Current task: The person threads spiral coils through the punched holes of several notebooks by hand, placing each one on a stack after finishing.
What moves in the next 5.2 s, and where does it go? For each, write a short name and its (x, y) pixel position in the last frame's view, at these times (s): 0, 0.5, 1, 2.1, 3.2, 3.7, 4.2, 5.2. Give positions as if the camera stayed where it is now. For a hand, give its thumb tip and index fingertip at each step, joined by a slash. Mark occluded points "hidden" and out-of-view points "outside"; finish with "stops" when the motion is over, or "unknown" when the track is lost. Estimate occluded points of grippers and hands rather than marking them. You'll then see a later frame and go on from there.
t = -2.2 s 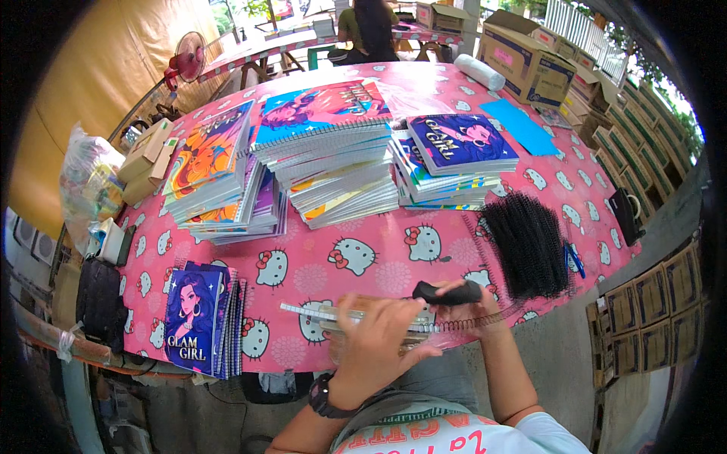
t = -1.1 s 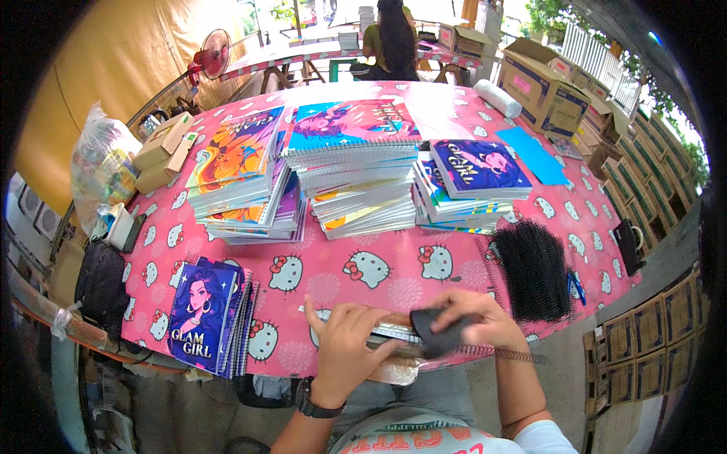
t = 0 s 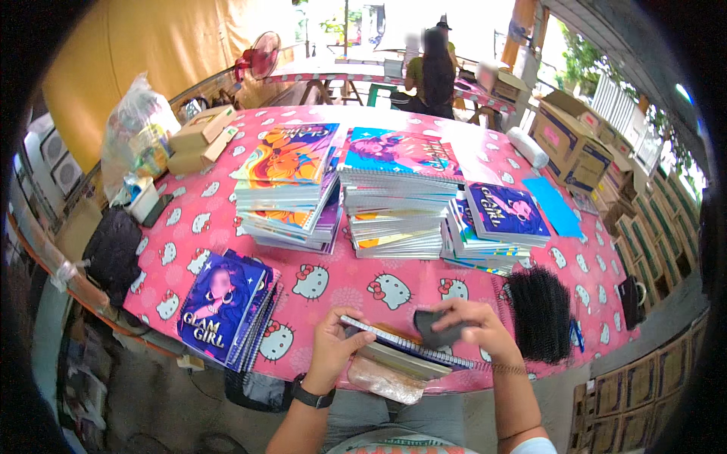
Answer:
purple Glam Girl notebook: (403, 345) (409, 345) (412, 347) (446, 349) (225, 304) (234, 292) hidden hidden
purple Glam Girl notebook: (507, 211) (507, 211) (507, 211) (507, 211) (507, 211) (517, 213) (448, 314) (436, 362)
black rubber pad: (437, 327) (430, 332) (400, 315) (434, 299) stops
black spiral coil: (445, 359) (440, 358) (417, 350) (474, 344) (252, 320) (267, 315) stops
left hand: (371, 333)/(357, 311) (374, 329)/(365, 311) (368, 325)/(361, 301) (451, 348)/(451, 342) (261, 272)/(244, 240) (288, 299)/(277, 260) (379, 314)/(403, 300) (359, 328)/(365, 301)
right hand: (448, 338)/(434, 324) (439, 332)/(424, 320) (426, 324)/(412, 316) (453, 352)/(466, 335) (487, 323)/(492, 298) (506, 250)/(503, 229) (427, 365)/(429, 334) (436, 367)/(438, 353)

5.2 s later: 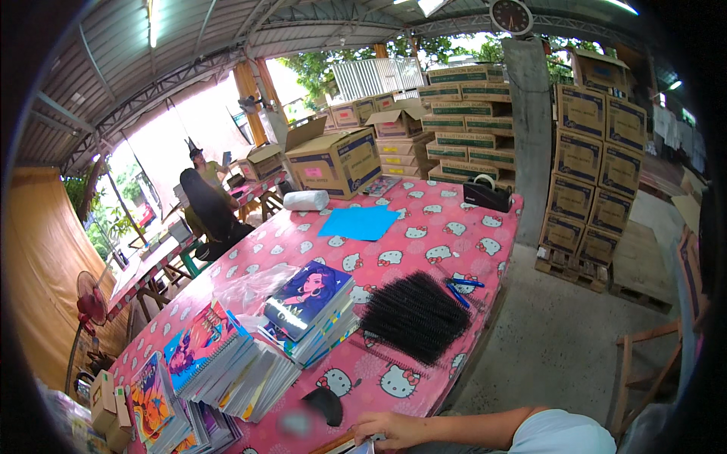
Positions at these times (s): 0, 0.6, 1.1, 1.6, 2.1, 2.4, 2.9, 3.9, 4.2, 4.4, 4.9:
purple Glam Girl notebook: (361, 447) (372, 448) outside outside outside outside outside stops
black spiral coil: hidden hidden hidden hidden (369, 366) (382, 360) (366, 392) (362, 425) (363, 433) stops
left hand: outside outside outside outside outside outside outside (362, 446)/(344, 434) outside/(346, 449) outside/(348, 452) (358, 453)/(348, 445)
right hand: (370, 446)/(356, 441) (376, 443)/(366, 439) (364, 453)/(351, 437) (349, 447)/(344, 438) (357, 417)/(356, 406) (395, 366)/(397, 354) (379, 398)/(362, 385) (372, 432)/(352, 427) (373, 438)/(356, 434) (374, 443)/(359, 441) (378, 445)/(354, 437)

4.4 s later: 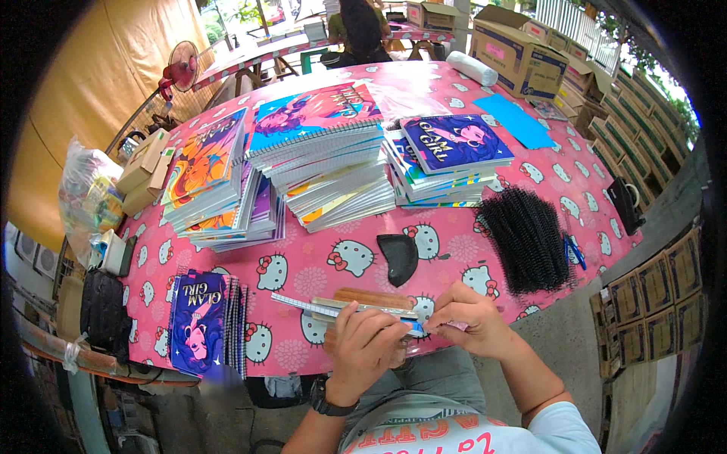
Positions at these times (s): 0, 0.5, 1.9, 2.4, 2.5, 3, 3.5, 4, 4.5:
purple Glam Girl notebook: (346, 313) (349, 311) (358, 313) (365, 310) (360, 312) (366, 311) (366, 306) (371, 304) (371, 304)
black rubber pad: (398, 258) (398, 258) (447, 297) (454, 305) (422, 297) (402, 274) (387, 273) (385, 268) (353, 276)
black spiral coil: (452, 326) (453, 326) (452, 336) (467, 337) (453, 337) (433, 324) (407, 316) (411, 311) (393, 312)
left hand: (403, 334)/(406, 327) (412, 334)/(414, 320) (412, 330)/(400, 309) (407, 331)/(396, 294) (403, 329)/(389, 289) (387, 327)/(356, 275) (334, 304)/(294, 271) (323, 294)/(302, 268) (321, 295)/(301, 269)
right hand: (435, 334)/(428, 323) (437, 339)/(424, 315) (453, 315)/(436, 295) (465, 319)/(431, 303) (451, 323)/(423, 302) (410, 302)/(402, 285) (402, 294)/(390, 283) (384, 272)/(372, 264) (366, 263)/(350, 267)

